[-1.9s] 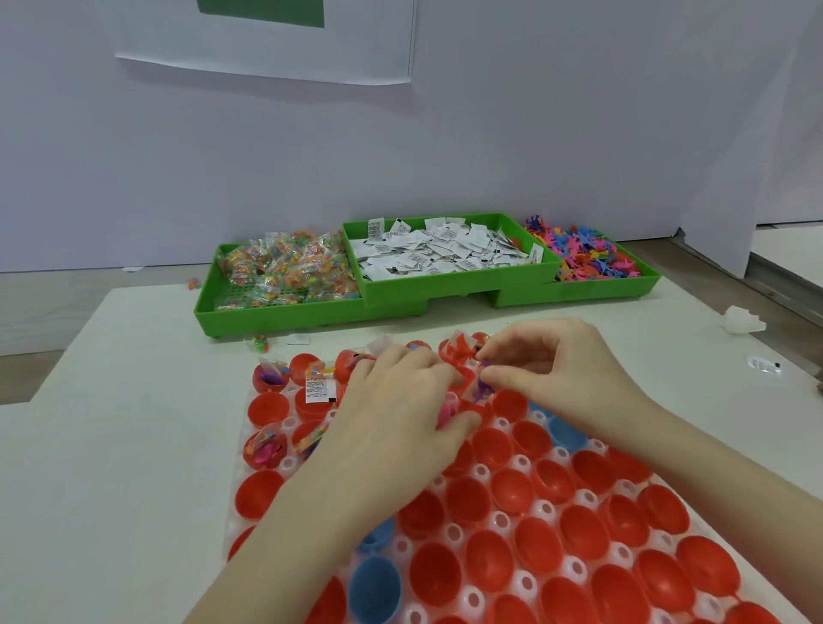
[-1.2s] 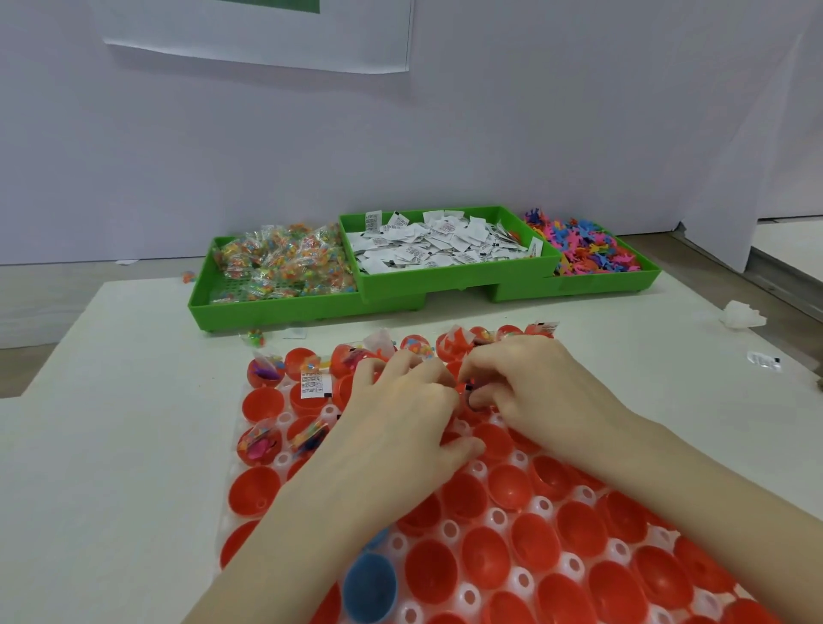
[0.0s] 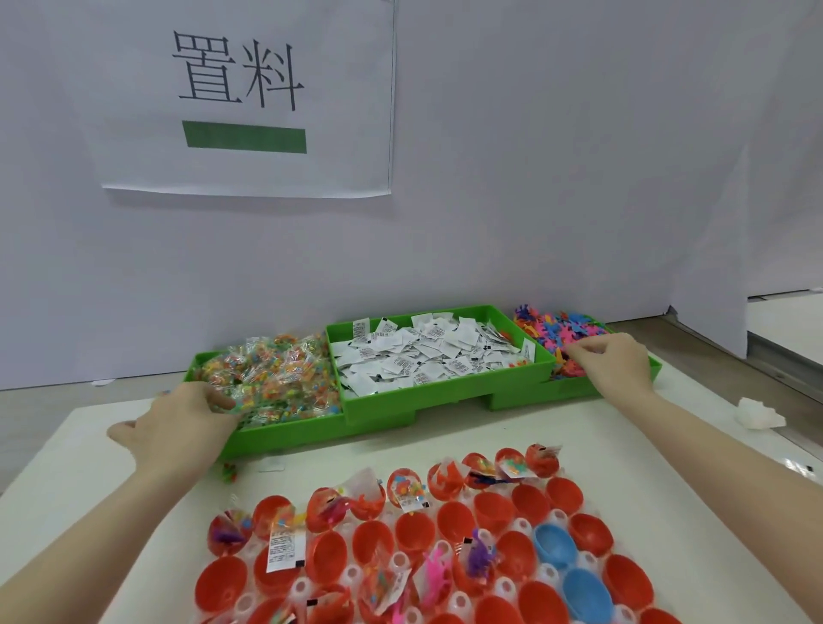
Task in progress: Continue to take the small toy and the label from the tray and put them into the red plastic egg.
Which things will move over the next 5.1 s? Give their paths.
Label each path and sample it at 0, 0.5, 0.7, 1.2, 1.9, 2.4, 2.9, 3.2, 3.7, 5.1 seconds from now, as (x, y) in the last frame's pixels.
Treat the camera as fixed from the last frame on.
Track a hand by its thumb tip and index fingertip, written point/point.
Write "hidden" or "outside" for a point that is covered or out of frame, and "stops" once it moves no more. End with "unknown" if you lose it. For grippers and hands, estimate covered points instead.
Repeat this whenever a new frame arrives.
small clear candy packet: hidden hidden hidden hidden (191, 395) (295, 451) (278, 434) (289, 439) (291, 442) hidden
small pink toy: (566, 351) (536, 354) (523, 355) (486, 358) hidden hidden hidden hidden hidden hidden
left hand: (230, 403)/(229, 397) (260, 424)/(240, 432) (178, 448)/(217, 414) (180, 436)/(199, 429) (174, 383)/(213, 372) (290, 422)/(315, 418) (278, 402)/(299, 386) (288, 404)/(307, 391) (291, 404)/(311, 399) unknown
right hand: (567, 337)/(571, 346) (474, 346)/(475, 352) (440, 399)/(441, 374) (447, 365)/(452, 371) (454, 317)/(459, 334) (448, 332)/(439, 365) (447, 360)/(456, 354) (431, 334)/(455, 342) (446, 345)/(454, 348) unknown

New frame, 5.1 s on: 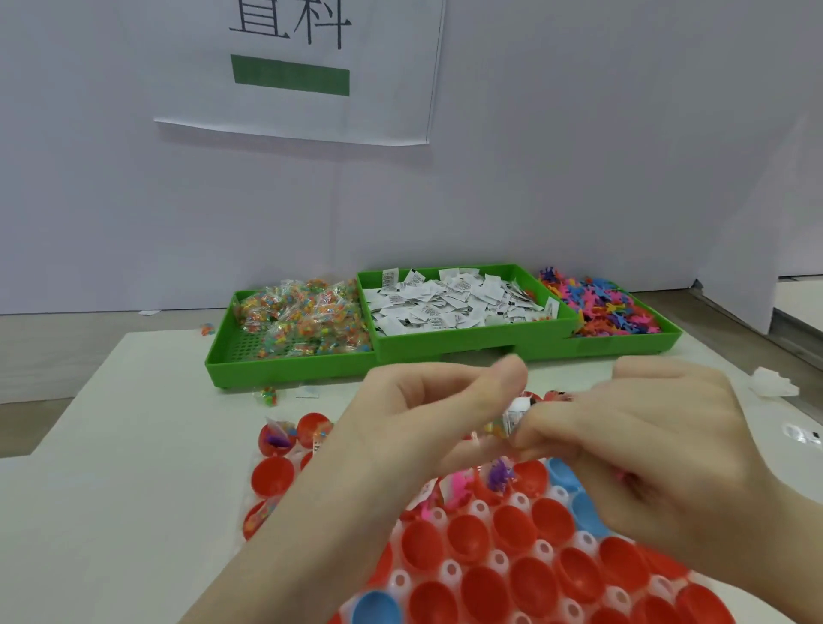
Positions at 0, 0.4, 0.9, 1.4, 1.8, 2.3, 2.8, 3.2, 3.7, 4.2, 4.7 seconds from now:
small clear candy packet: hidden hidden hidden (506, 383) (521, 370) (540, 397) (554, 416) hidden hidden hidden (530, 486)
small pink toy: hidden (605, 370) (555, 405) (534, 416) (532, 401) (544, 402) (574, 432) hidden hidden hidden hidden
white printed label: hidden (480, 404) (490, 400) (531, 432) (529, 419) (563, 402) (581, 423) (542, 452) (550, 466) (558, 480) (556, 486)

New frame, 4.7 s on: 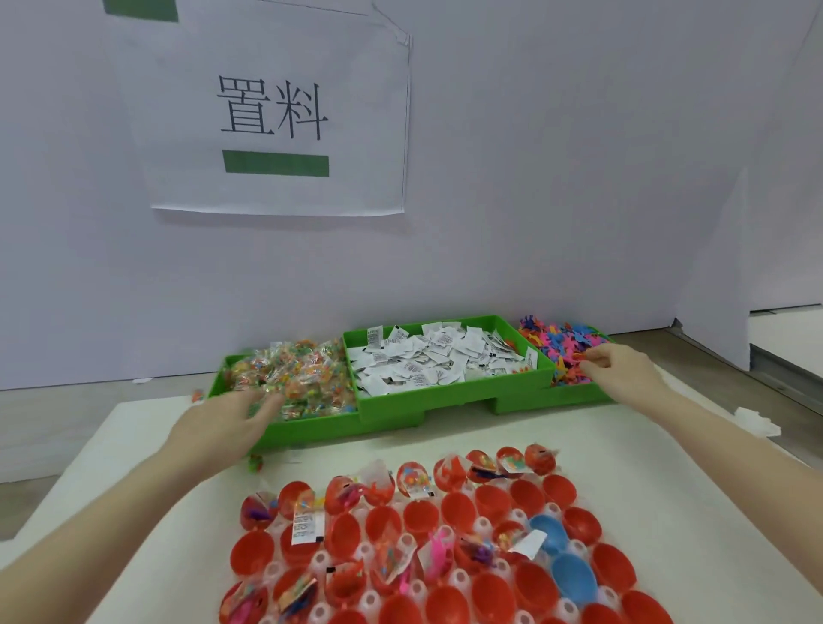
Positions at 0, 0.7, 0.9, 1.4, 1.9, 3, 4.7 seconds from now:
small clear candy packet: hidden hidden (269, 407) (288, 397) (315, 398) hidden (517, 485)
small pink toy: hidden hidden (576, 361) hidden hidden (611, 455) (534, 494)
white printed label: hidden hidden hidden hidden (461, 340) (495, 510) (521, 563)
left hand: (283, 387)/(271, 390) (268, 418)/(269, 411) (269, 408)/(271, 400) (294, 409)/(291, 403) (326, 407)/(329, 391) (491, 436)/(539, 498) (526, 512)/(568, 554)
right hand: (578, 361)/(580, 357) (556, 379)/(553, 373) (569, 355)/(571, 362) (448, 345)/(475, 372) (469, 337)/(469, 345) (485, 516)/(503, 539) unknown

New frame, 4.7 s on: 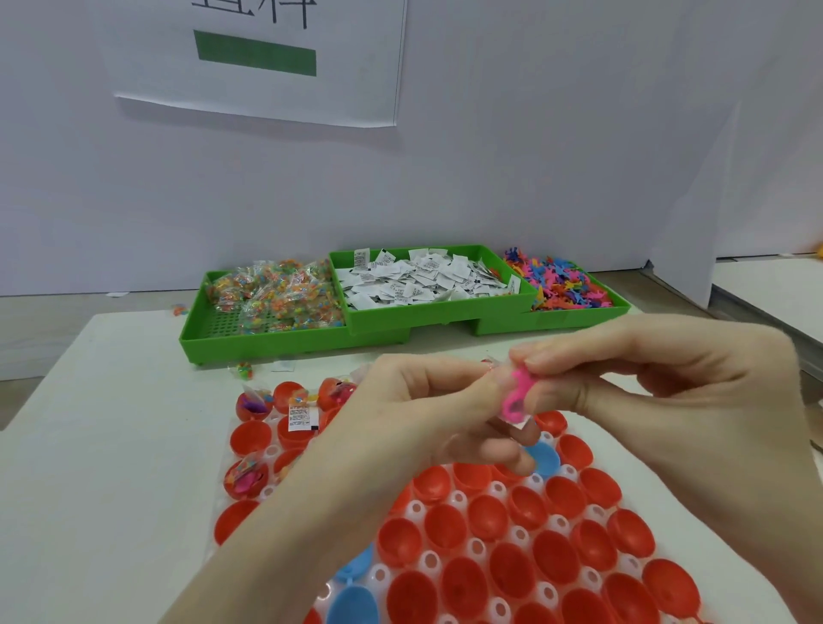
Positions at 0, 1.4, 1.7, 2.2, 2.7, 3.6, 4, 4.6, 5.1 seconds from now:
small clear candy packet: (502, 386) (520, 421) stops
small pink toy: (517, 392) (524, 419) stops
small clear candy packet: hidden hidden hidden hidden hidden (233, 282) (281, 276) (327, 303) (365, 318)
left hand: (526, 373)/(559, 409) (510, 414)/(491, 428) (498, 398)/(497, 391) (522, 435)/(499, 436) (250, 302)/(241, 305) (235, 278)/(237, 285) (273, 296)/(289, 290) (327, 328)/(341, 329) (370, 322)/(366, 333)

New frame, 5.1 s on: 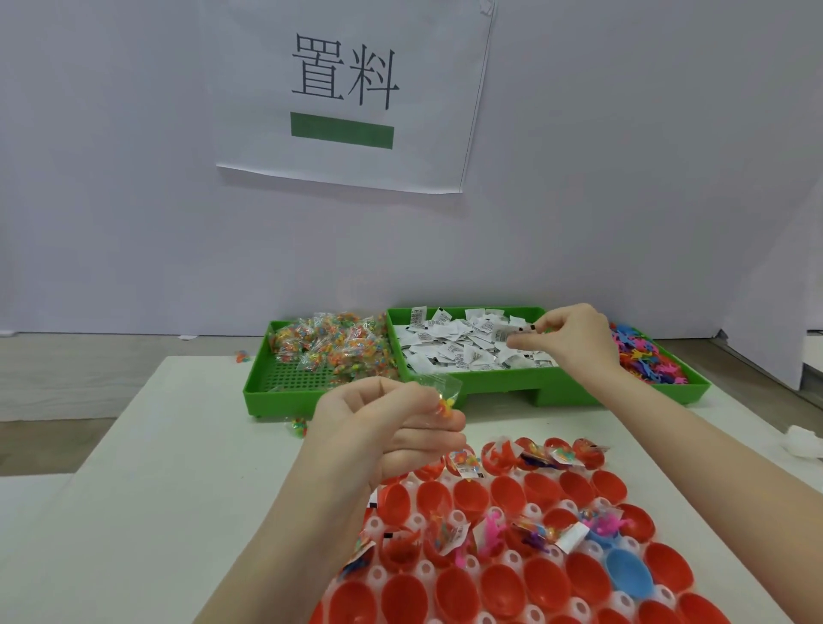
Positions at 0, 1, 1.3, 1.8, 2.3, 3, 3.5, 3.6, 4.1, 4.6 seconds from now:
small clear candy packet: (441, 398) (530, 401) (529, 400) (527, 398) (651, 436) (653, 497) hidden hidden hidden hidden
small orange toy: hidden (636, 423) (598, 393) (581, 438) (661, 426) (654, 492) (644, 500) (642, 501) (631, 509) hidden
white printed label: (517, 333) (545, 414) (512, 406) (540, 426) (644, 445) (645, 499) hidden hidden hidden hidden
left hand: (446, 403)/(441, 415) (581, 407)/(577, 421) (505, 389)/(524, 402) (548, 411)/(565, 414) (633, 391)/(692, 451) (663, 534)/(617, 483) (657, 536)/(611, 497) (657, 537)/(611, 497) (661, 534)/(610, 493) (654, 532)/(607, 486)
right hand: (499, 335)/(524, 341) (547, 464)/(564, 455) (571, 438)/(529, 342) (602, 459)/(564, 422) (635, 417)/(655, 414) (652, 482)/(630, 484) (628, 503)/(606, 493) (622, 500)/(608, 497) (636, 503)/(611, 493) (639, 503)/(596, 487)

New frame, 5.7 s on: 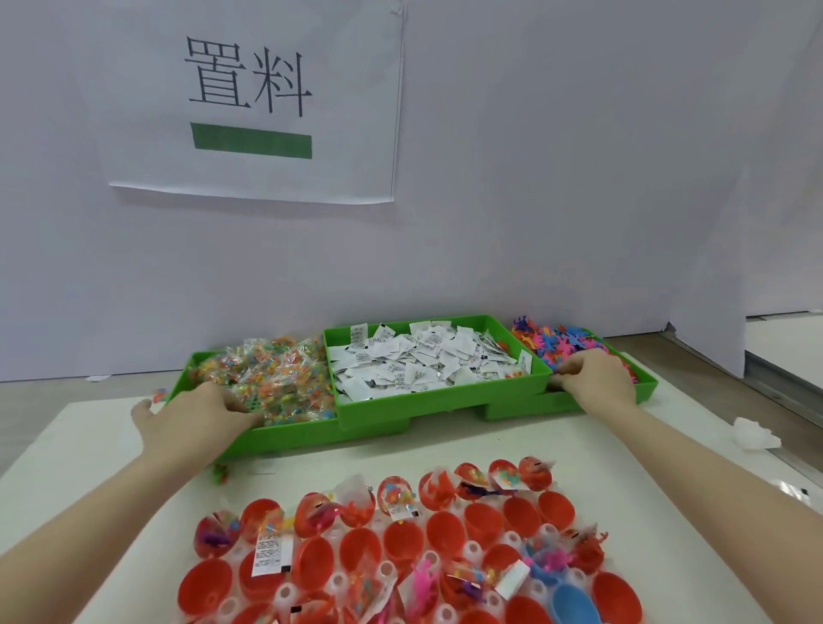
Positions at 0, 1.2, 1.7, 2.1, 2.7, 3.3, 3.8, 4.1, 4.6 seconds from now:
small clear candy packet: hidden (226, 379) (206, 477) outside hidden hidden hidden hidden hidden
white printed label: hidden hidden (469, 324) outside hidden hidden hidden hidden hidden
left hand: (265, 397)/(246, 407) (245, 374)/(215, 365) (201, 503)/(219, 445) outside unknown
right hand: (542, 373)/(555, 371) (446, 342)/(472, 360) (458, 312)/(460, 321) outside unknown

